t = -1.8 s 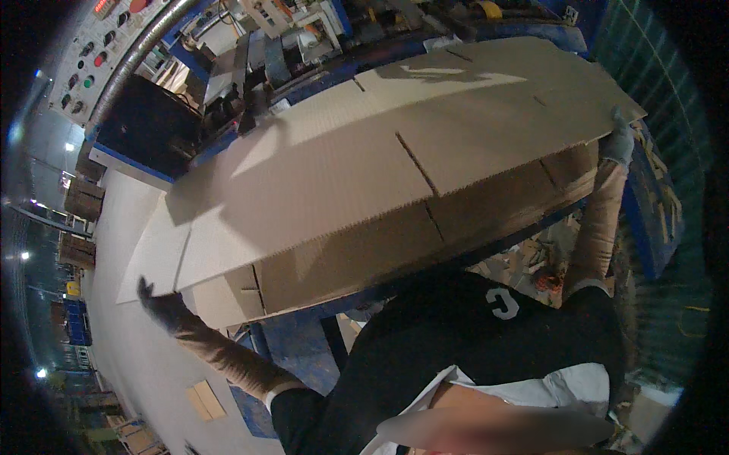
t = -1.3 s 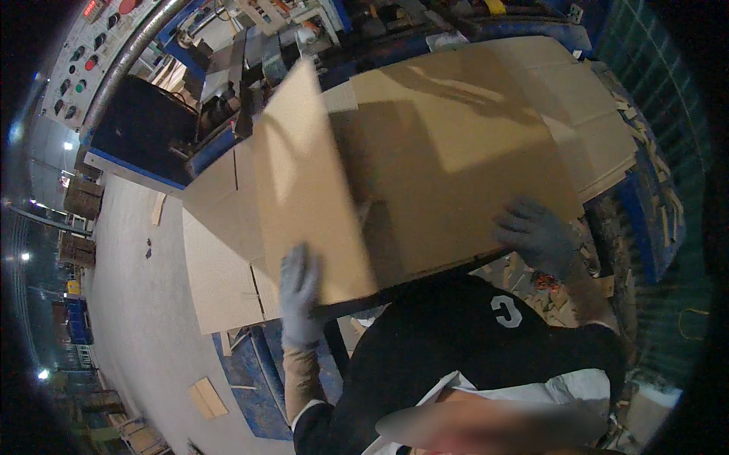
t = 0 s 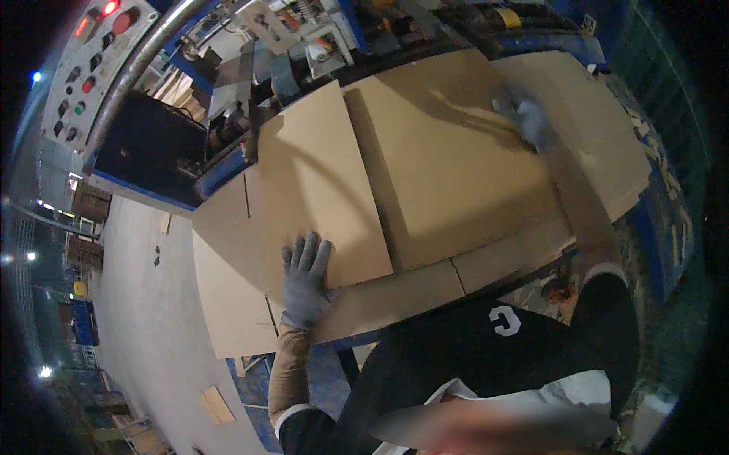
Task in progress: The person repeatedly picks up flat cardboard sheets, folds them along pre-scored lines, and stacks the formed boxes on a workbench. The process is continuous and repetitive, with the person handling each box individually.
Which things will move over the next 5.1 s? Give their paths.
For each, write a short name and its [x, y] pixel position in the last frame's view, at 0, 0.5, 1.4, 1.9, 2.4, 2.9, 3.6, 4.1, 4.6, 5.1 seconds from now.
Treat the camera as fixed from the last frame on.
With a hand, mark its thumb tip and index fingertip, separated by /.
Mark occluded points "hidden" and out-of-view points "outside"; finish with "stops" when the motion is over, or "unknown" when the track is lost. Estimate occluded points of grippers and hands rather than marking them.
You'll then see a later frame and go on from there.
flat brown cardboard box blank: [401, 168] [392, 130] hidden hidden hidden hidden hidden hidden hidden hidden
flat brown cardboard box blank: [410, 290] [410, 290] [437, 189] [416, 208] [412, 205] [397, 123] [391, 33] hidden hidden hidden
flat brown cardboard box blank: hidden hidden hidden hidden [240, 269] [240, 269] [432, 183] [424, 201] [429, 211] [410, 154]
left hand: [345, 283]/[324, 240] [317, 238]/[303, 204] [207, 328]/[206, 328] [193, 339]/[192, 326] [348, 319]/[352, 288] [329, 229]/[317, 195] [224, 322]/[228, 332] [171, 320]/[154, 313] [328, 319]/[322, 296] [333, 273]/[333, 240]
right hand: [496, 100]/[500, 91] [517, 178]/[516, 134] [591, 181]/[607, 177] [653, 161]/[648, 147] [516, 276]/[508, 262] [482, 188]/[480, 146] [604, 175]/[616, 170] [643, 151]/[642, 143] [530, 285]/[524, 269] [494, 226]/[484, 190]

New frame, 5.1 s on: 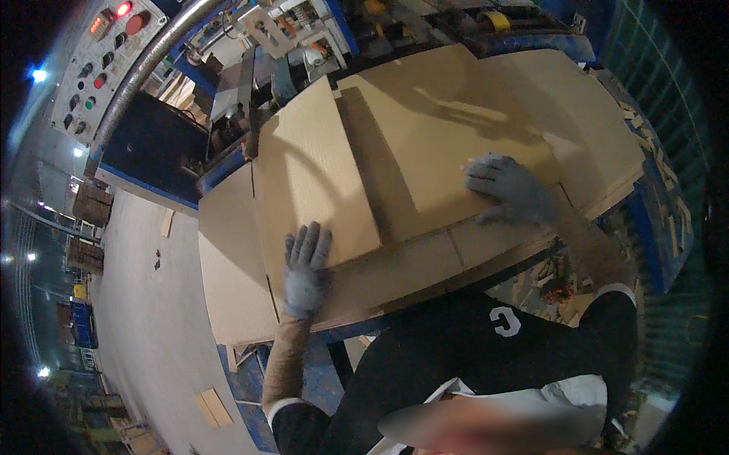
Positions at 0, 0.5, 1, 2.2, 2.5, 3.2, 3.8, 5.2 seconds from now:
flat brown cardboard box blank: [399, 148] [369, 94] [291, 65] hidden hidden hidden hidden hidden
flat brown cardboard box blank: [410, 267] [410, 267] [387, 196] [395, 198] [389, 212] [399, 167] [398, 164] [372, 85]
left hand: [327, 264]/[326, 231] [314, 159]/[290, 132] [236, 311]/[229, 334] [174, 301]/[172, 290] [232, 312]/[224, 296] [336, 275]/[342, 247] [285, 224]/[268, 210] [291, 147]/[260, 135]
right hand: [482, 216]/[471, 182] [436, 121]/[435, 96] [594, 167]/[597, 152] [632, 132]/[645, 128] [588, 207]/[597, 188] [504, 218]/[495, 193] [512, 96]/[509, 93] [466, 110]/[474, 93]

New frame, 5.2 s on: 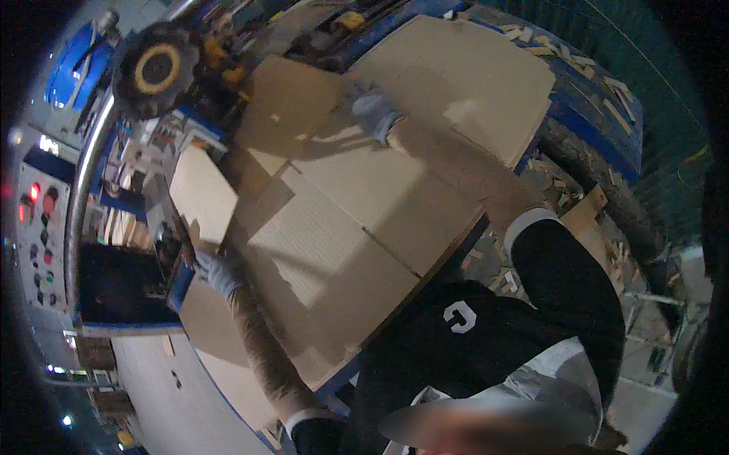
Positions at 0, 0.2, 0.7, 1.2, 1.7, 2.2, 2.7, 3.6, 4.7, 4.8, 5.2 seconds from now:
flat brown cardboard box blank: [256, 154] [251, 108] hidden hidden hidden hidden hidden hidden hidden hidden hidden
flat brown cardboard box blank: [359, 216] [359, 216] [324, 226] [278, 285] [311, 249] [276, 209] [230, 158] hidden hidden hidden hidden
flat brown cardboard box blank: hidden hidden hidden hidden [226, 350] [226, 350] [226, 350] [319, 253] [302, 230] [294, 216] [260, 161]
left hand: [221, 242]/[192, 243] [213, 299]/[189, 304] [238, 406]/[245, 424] [215, 414]/[209, 404] [319, 359]/[302, 333] [287, 320]/[269, 295] [238, 271]/[205, 275] [209, 405]/[199, 423] [313, 337]/[304, 313] [303, 327]/[289, 306] [241, 246]/[219, 231]
right hand: [351, 127]/[350, 108] [406, 113]/[414, 103] [514, 93]/[510, 78] [526, 40]/[522, 35] [468, 242]/[445, 243] [403, 204]/[376, 171] [358, 139]/[343, 118] [506, 72]/[506, 63] [453, 193]/[429, 172] [438, 178]/[414, 151] [355, 136]/[346, 111]

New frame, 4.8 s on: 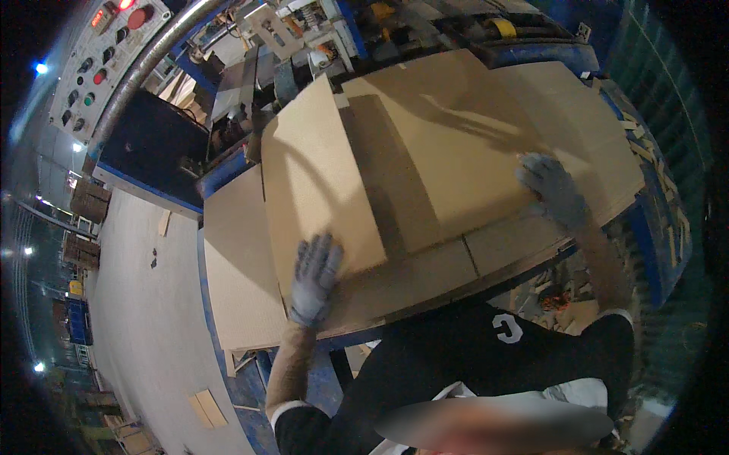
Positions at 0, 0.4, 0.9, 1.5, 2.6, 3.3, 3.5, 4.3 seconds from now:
flat brown cardboard box blank: [399, 165] [372, 98] [399, 25] hidden hidden hidden hidden hidden
flat brown cardboard box blank: [421, 273] [421, 273] [459, 180] [427, 201] [400, 167] [367, 64] [367, 64] hidden
flat brown cardboard box blank: hidden hidden hidden hidden [421, 281] [421, 281] [447, 181] [422, 204]
left hand: [337, 274]/[340, 246] [312, 165]/[299, 139] [224, 322]/[225, 331] [179, 320]/[176, 308] [333, 280]/[337, 249] [287, 207]/[252, 190] [223, 313]/[218, 320] [225, 326]/[219, 316]
right hand: [527, 206]/[521, 172] [473, 128]/[476, 103] [589, 180]/[612, 185] [620, 160]/[626, 150] [510, 233]/[507, 186] [501, 127]/[508, 108] [596, 174]/[619, 173] [647, 168]/[647, 157]

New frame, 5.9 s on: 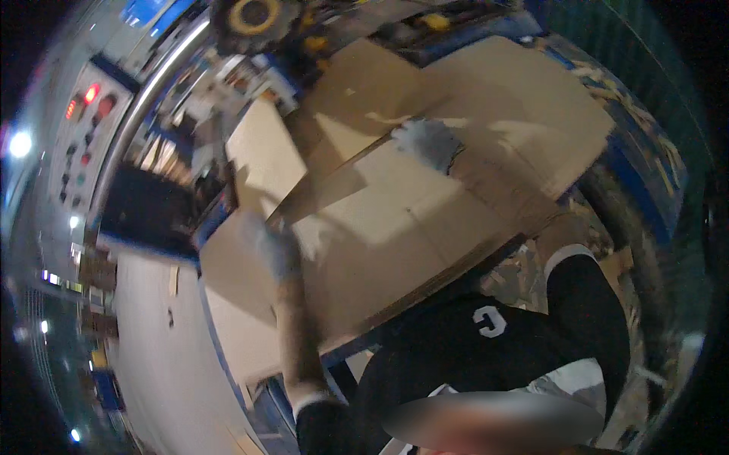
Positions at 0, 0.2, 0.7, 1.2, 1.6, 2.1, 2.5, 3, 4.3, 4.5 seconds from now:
flat brown cardboard box blank: [325, 131] [332, 118] hidden hidden hidden hidden hidden hidden hidden hidden
flat brown cardboard box blank: [387, 216] [387, 216] [393, 197] [366, 224] [373, 207] [332, 139] [324, 140] [324, 140] hidden hidden
flat brown cardboard box blank: hidden hidden hidden [391, 216] [391, 216] [391, 216] [391, 216] [392, 213] [381, 206] [362, 184]
left hand: [280, 222]/[246, 214] [244, 335]/[230, 357] [230, 374]/[224, 370] [272, 349]/[256, 337] [332, 311]/[336, 285] [297, 215]/[282, 191] [237, 286]/[218, 300] [218, 365]/[212, 373] [334, 314]/[336, 286] [315, 294]/[315, 266]
right hand: [405, 142]/[404, 129] [524, 131]/[543, 114] [596, 128]/[593, 122] [534, 215]/[529, 202] [488, 244]/[471, 229] [413, 151]/[402, 124] [450, 135]/[452, 124] [583, 133]/[588, 125] [489, 250]/[471, 231] [467, 220]/[450, 184]

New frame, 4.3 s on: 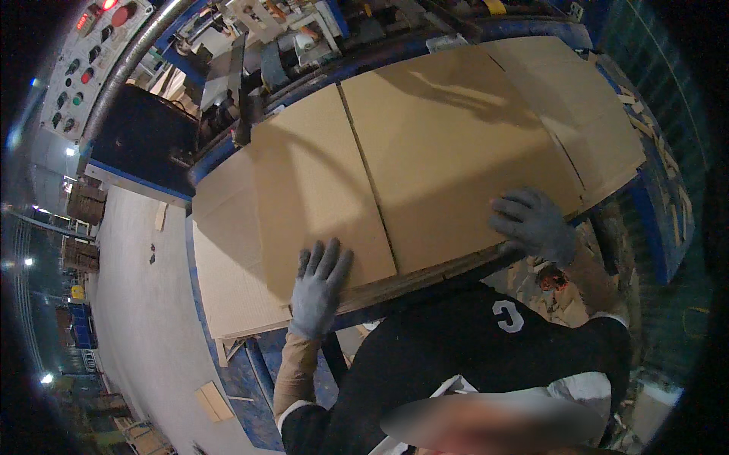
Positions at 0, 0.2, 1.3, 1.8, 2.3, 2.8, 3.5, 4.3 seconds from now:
flat brown cardboard box blank: [399, 171] [384, 144] hidden hidden hidden hidden hidden hidden
flat brown cardboard box blank: [228, 250] [228, 250] [437, 156] [421, 148] [410, 185] [394, 151] [325, 53] hidden
flat brown cardboard box blank: hidden hidden hidden [433, 252] [433, 252] [433, 252] [433, 252] [407, 178]
left hand: [338, 278]/[346, 248] [320, 253]/[326, 223] [216, 301]/[217, 324] [201, 316]/[201, 322] [279, 304]/[263, 284] [312, 269]/[322, 241] [263, 219]/[222, 226] [205, 314]/[203, 303]
right hand: [509, 244]/[497, 220] [496, 208]/[487, 168] [589, 163]/[607, 159] [630, 91]/[632, 84] [533, 249]/[528, 234] [514, 210]/[501, 186] [525, 116]/[531, 97] [627, 134]/[631, 123]

